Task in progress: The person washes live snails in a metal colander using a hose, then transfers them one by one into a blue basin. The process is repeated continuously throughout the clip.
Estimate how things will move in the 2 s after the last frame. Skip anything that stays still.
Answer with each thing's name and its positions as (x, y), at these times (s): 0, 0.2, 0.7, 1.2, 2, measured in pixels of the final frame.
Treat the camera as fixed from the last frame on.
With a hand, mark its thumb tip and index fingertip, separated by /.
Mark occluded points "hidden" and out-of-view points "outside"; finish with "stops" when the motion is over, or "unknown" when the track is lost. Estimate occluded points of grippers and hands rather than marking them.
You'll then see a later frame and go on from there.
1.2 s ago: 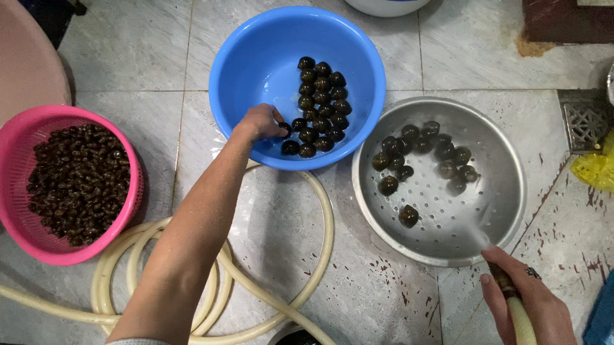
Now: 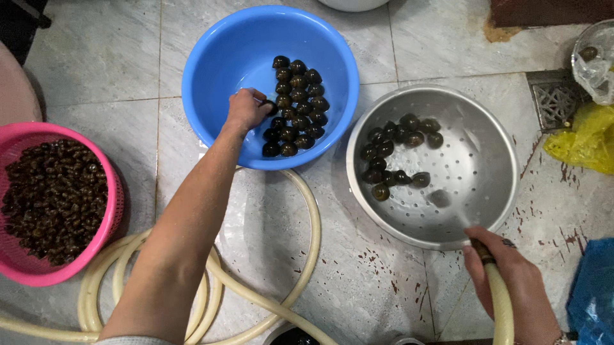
cream rubber hose: (499, 292) (498, 299) (488, 323) (497, 342) (479, 318)
dark round snail: (270, 107) (271, 111) (284, 114) stops
left hand: (273, 106)/(266, 100) (273, 107)/(262, 95) (406, 196)/(419, 157) (422, 172)/(418, 161) (406, 141)/(416, 150)
right hand: (466, 252)/(469, 232) (463, 254)/(465, 229) (454, 266)/(457, 238) (466, 279)/(473, 251) (449, 253)/(451, 226)

